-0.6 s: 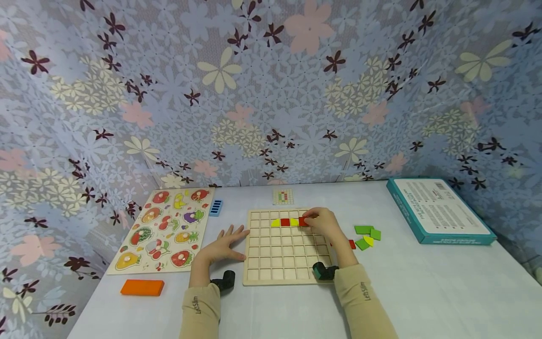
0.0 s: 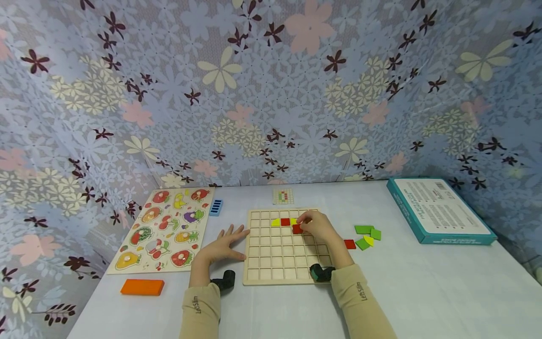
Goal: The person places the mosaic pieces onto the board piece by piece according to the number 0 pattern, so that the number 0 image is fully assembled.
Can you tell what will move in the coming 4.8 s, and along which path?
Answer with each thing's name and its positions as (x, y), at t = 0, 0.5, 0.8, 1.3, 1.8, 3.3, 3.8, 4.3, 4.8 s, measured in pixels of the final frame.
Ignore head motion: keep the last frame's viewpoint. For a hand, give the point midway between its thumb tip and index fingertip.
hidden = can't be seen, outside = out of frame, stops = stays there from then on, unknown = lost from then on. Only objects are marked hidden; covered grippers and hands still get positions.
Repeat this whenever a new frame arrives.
red square tile: (334, 241) (334, 241) (334, 241) (334, 241) (334, 241) (334, 241) (336, 233) (336, 231) (331, 224)
right hand: (306, 223) (306, 225) (306, 226) (306, 226) (313, 222) (334, 236) (337, 231) (337, 228) (335, 221)

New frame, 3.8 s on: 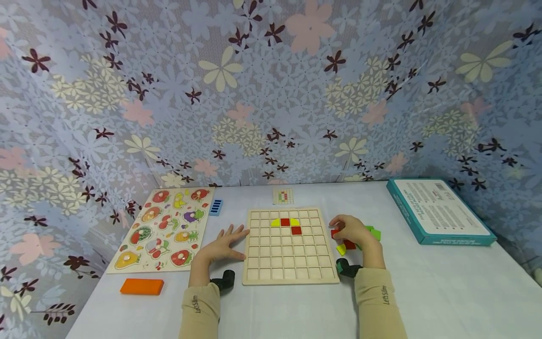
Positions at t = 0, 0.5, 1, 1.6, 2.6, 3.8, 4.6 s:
red square tile: (335, 234) (335, 231) (331, 224) (327, 223) (315, 226) (299, 236) (297, 238)
right hand: (337, 232) (337, 228) (335, 221) (332, 219) (320, 222) (307, 232) (305, 234)

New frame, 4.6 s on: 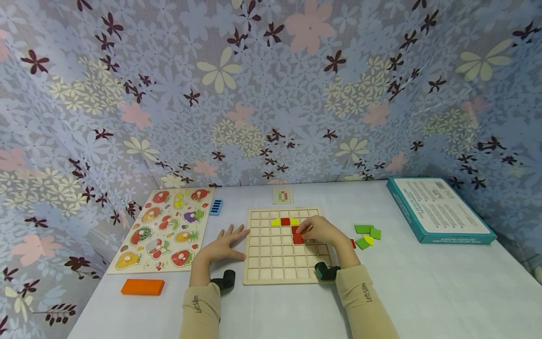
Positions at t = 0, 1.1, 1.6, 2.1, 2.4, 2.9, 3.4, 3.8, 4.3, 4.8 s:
red square tile: (353, 244) (353, 244) (353, 244) (353, 244) (353, 244) (353, 244) (353, 244) (349, 243) (346, 237) (340, 227)
right hand: (306, 234) (306, 233) (315, 228) (324, 226) (329, 224) (343, 230) (348, 238) (350, 240) (347, 234) (346, 224)

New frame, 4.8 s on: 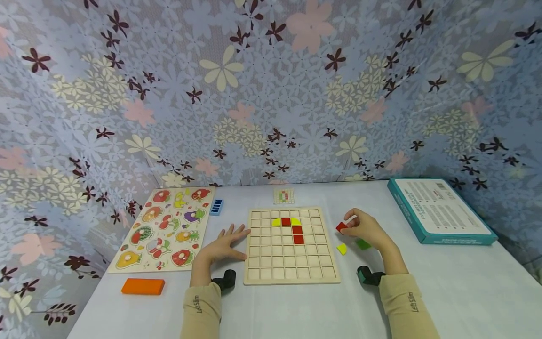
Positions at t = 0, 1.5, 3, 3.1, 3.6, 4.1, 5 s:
red square tile: (341, 227) (319, 223) (301, 245) stops
right hand: (347, 225) (326, 220) (309, 240) (308, 241) (308, 243) (308, 243) (311, 240)

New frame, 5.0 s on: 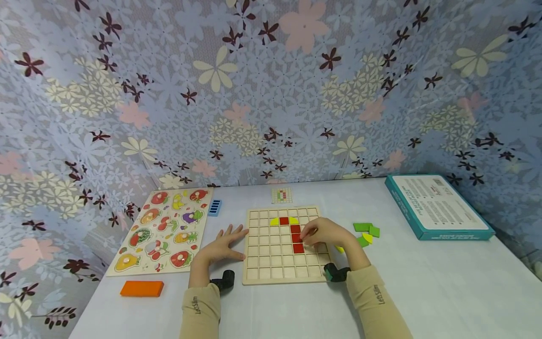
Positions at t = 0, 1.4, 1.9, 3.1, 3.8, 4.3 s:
yellow quarter-circle tile: (340, 249) (340, 246) (338, 239) (325, 229) (314, 239) (305, 247)
right hand: (309, 239) (343, 246) (339, 238) (331, 228) (321, 236) (313, 244)

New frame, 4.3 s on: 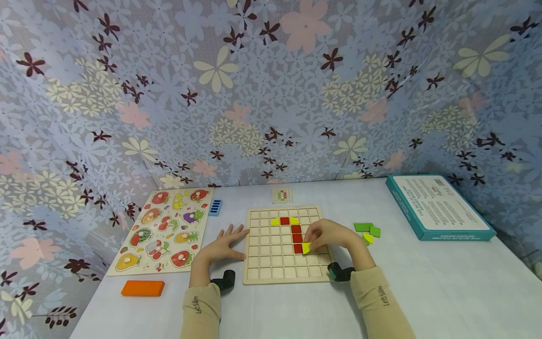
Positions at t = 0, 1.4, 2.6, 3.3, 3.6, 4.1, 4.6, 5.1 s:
yellow quarter-circle tile: (306, 248) (301, 258) stops
green square tile: (365, 241) (365, 241) (365, 241) (365, 241) (360, 241) (356, 239) (347, 235) (339, 228)
right hand: (314, 244) (310, 253) (329, 241) (354, 239) (362, 241) (361, 240) (351, 235) (343, 227)

